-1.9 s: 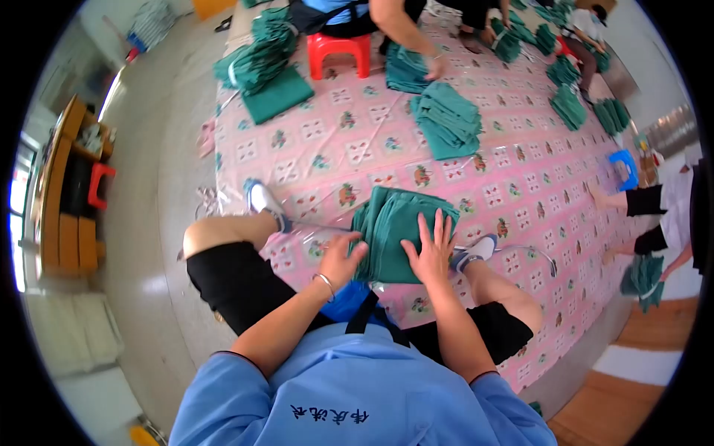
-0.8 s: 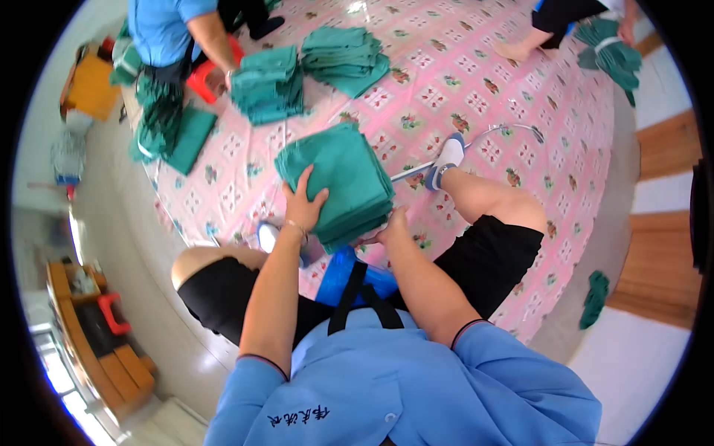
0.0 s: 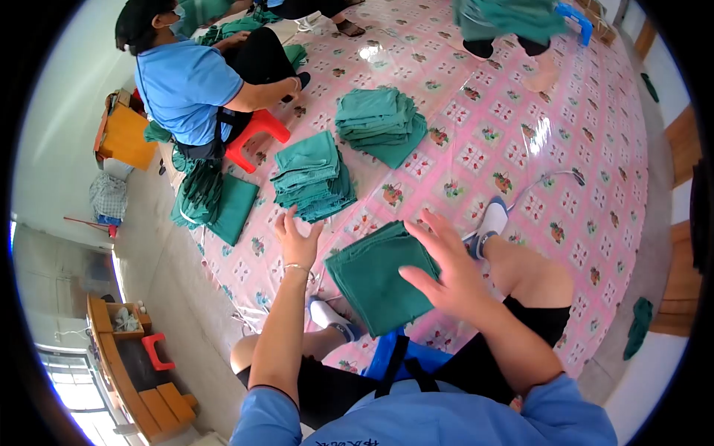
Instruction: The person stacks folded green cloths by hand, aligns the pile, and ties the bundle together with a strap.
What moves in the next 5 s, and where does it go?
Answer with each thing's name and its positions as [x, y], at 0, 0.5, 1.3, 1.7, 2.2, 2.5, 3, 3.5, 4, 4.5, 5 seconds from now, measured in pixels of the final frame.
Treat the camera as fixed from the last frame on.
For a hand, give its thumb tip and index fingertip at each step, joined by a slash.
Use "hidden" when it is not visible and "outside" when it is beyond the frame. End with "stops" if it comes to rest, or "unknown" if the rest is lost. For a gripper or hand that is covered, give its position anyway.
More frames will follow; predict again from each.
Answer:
stack of folded light green and teal cloths: [312, 175] [310, 175] [290, 204] [296, 201] [278, 200] [279, 191] [387, 120] [497, 311] [459, 329] [447, 373] [476, 377]
left hand: [318, 224]/[299, 209] [339, 201]/[339, 196] [307, 240]/[316, 246] [302, 230]/[310, 220] [282, 230]/[292, 223] [264, 215]/[282, 207] [304, 185]/[373, 168] [421, 315]/[446, 297] [403, 318]/[415, 291] [381, 403]/[359, 394] [447, 396]/[435, 391]
right hand: [407, 268]/[415, 222] [414, 224]/[408, 183] [388, 234]/[382, 201] [316, 180]/[309, 162] [276, 189]/[270, 169] [282, 169]/[290, 160] [446, 38]/[453, 29] [544, 352]/[600, 295] [454, 402]/[467, 381] [497, 404]/[525, 347] [551, 394]/[593, 314]

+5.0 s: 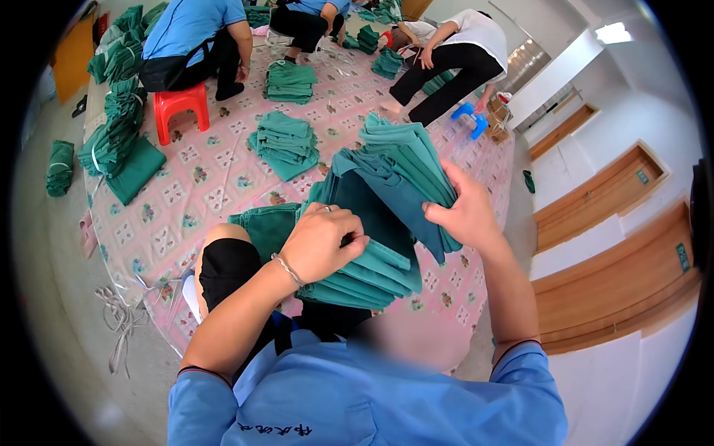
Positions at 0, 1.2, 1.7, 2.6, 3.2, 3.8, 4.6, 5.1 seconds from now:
stack of folded light green and teal cloths: [382, 212] [407, 208] [417, 224] [412, 207] [385, 231] [382, 228] [369, 241] [348, 197]
left hand: [361, 244]/[352, 241] [405, 176]/[419, 176] [420, 207]/[433, 196] [377, 202]/[376, 195] [339, 182]/[339, 177] [329, 180]/[331, 176] [304, 214]/[323, 218] [282, 207]/[309, 212]
right hand: [428, 207]/[431, 158] [455, 170]/[439, 135] [433, 198]/[447, 130] [486, 164]/[505, 112] [411, 270]/[403, 229] [418, 268]/[425, 195] [425, 252]/[414, 248] [383, 198]/[370, 197]

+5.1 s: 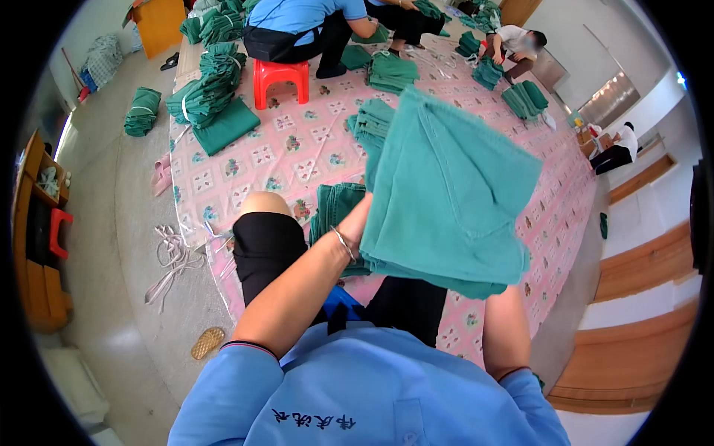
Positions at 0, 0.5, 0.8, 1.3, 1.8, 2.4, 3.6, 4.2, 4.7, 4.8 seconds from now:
stack of folded dark green cloths: [335, 210] [335, 210] [335, 210] [335, 210] [335, 210] [357, 244] [336, 247] [342, 247] [346, 238] [339, 226]
stack of folded light green and teal cloths: [446, 192] [356, 219] [350, 205] [370, 214] [394, 214] [383, 223] [406, 276] [423, 268] [418, 267] [410, 271]
left hand: [383, 185]/[407, 197] [320, 214]/[333, 217] [314, 221]/[322, 225] [268, 180]/[265, 173] [395, 210]/[405, 171] [382, 220]/[377, 175] [235, 215]/[248, 228] [290, 220]/[309, 233] [299, 218]/[320, 230] [294, 204]/[315, 217]
right hand: [479, 200]/[465, 197] [393, 200]/[377, 203] [405, 180]/[382, 181] [410, 189]/[388, 194] [415, 207]/[399, 216] [354, 227]/[363, 234] [413, 228]/[401, 238] [433, 232]/[421, 243] [434, 233]/[419, 240] [434, 231]/[418, 237]

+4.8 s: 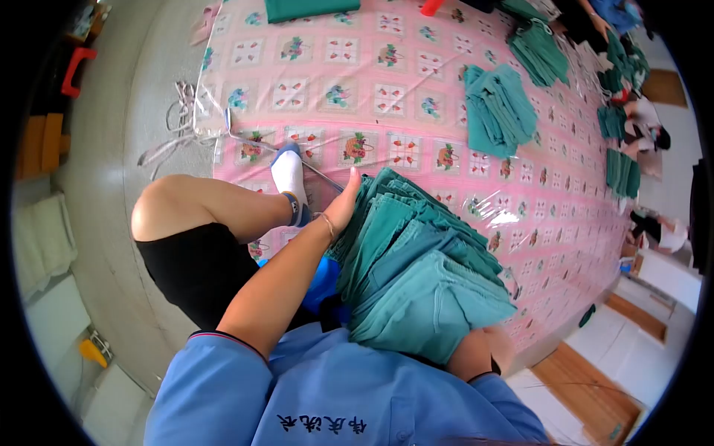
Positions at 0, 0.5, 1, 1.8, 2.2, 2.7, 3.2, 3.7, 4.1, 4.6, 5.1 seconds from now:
stack of folded dark green cloths: [390, 206] [375, 195] stops
stack of folded light green and teal cloths: [430, 295] [431, 294] [421, 318] [450, 315] [458, 329] [442, 302] [412, 283] [405, 253] [402, 258] [407, 249] [416, 258]
left hand: [352, 168]/[369, 186] [411, 211]/[395, 192] [367, 353]/[353, 316] [395, 341]/[397, 326] [425, 357]/[449, 326] [424, 319]/[465, 292] [401, 306]/[431, 270] [394, 268]/[417, 240] [332, 158]/[330, 157] [319, 169]/[322, 178] [316, 157]/[331, 170]
right hand: [480, 277]/[461, 266] [497, 286]/[476, 269] [466, 329]/[496, 270] [493, 324]/[504, 285] [475, 324]/[519, 278] [470, 299]/[507, 254] [401, 299]/[420, 263] [397, 266]/[413, 231] [389, 266]/[397, 237] stops

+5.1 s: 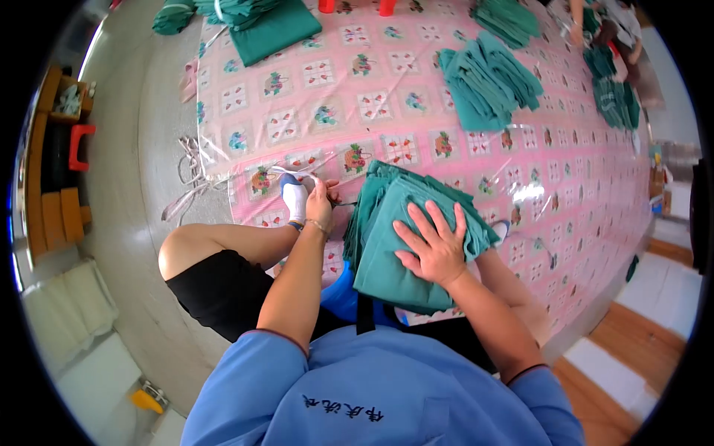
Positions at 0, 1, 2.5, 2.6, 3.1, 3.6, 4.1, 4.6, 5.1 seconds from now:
stack of folded light green and teal cloths: [418, 243] [420, 257] [428, 240] [431, 242] [440, 248] [432, 260] [419, 267] stops
pale grey tying strap: [318, 184] [433, 285] [499, 233] [509, 236] [525, 271] [473, 218] [437, 249] [423, 258] [421, 265]
left hand: [314, 176]/[332, 184] [420, 264]/[427, 263] [432, 264]/[435, 258] [434, 265]/[435, 258] [440, 262]/[435, 253] [445, 259]/[448, 252] [433, 252]/[440, 259] [413, 249]/[422, 238] [412, 265]/[408, 253]
right hand: [398, 252]/[395, 224] [489, 234]/[493, 199] [472, 216]/[462, 212] [487, 222]/[477, 217] [557, 267]/[545, 262] [480, 247]/[467, 253] [449, 226]/[435, 226] [411, 264]/[420, 250] [433, 264]/[423, 256]

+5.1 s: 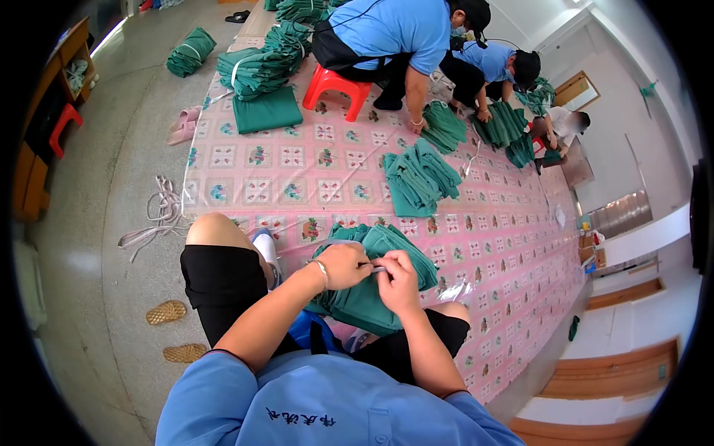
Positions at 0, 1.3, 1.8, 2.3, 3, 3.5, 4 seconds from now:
pale grey tying strap: [375, 268] [363, 268] [353, 260] [384, 244] [371, 251] [355, 231] [361, 216]
left hand: [368, 273]/[364, 267] [335, 246]/[339, 245] [339, 248]/[346, 241] [359, 203]/[372, 195] [347, 194]/[348, 197] [338, 208]/[337, 202] [355, 208]/[357, 208]
right hand: [382, 269]/[376, 262] [393, 286]/[393, 287] [368, 235]/[367, 247] [387, 209]/[384, 220] [361, 208]/[362, 222] [378, 216]/[378, 228] [381, 215]/[386, 225]

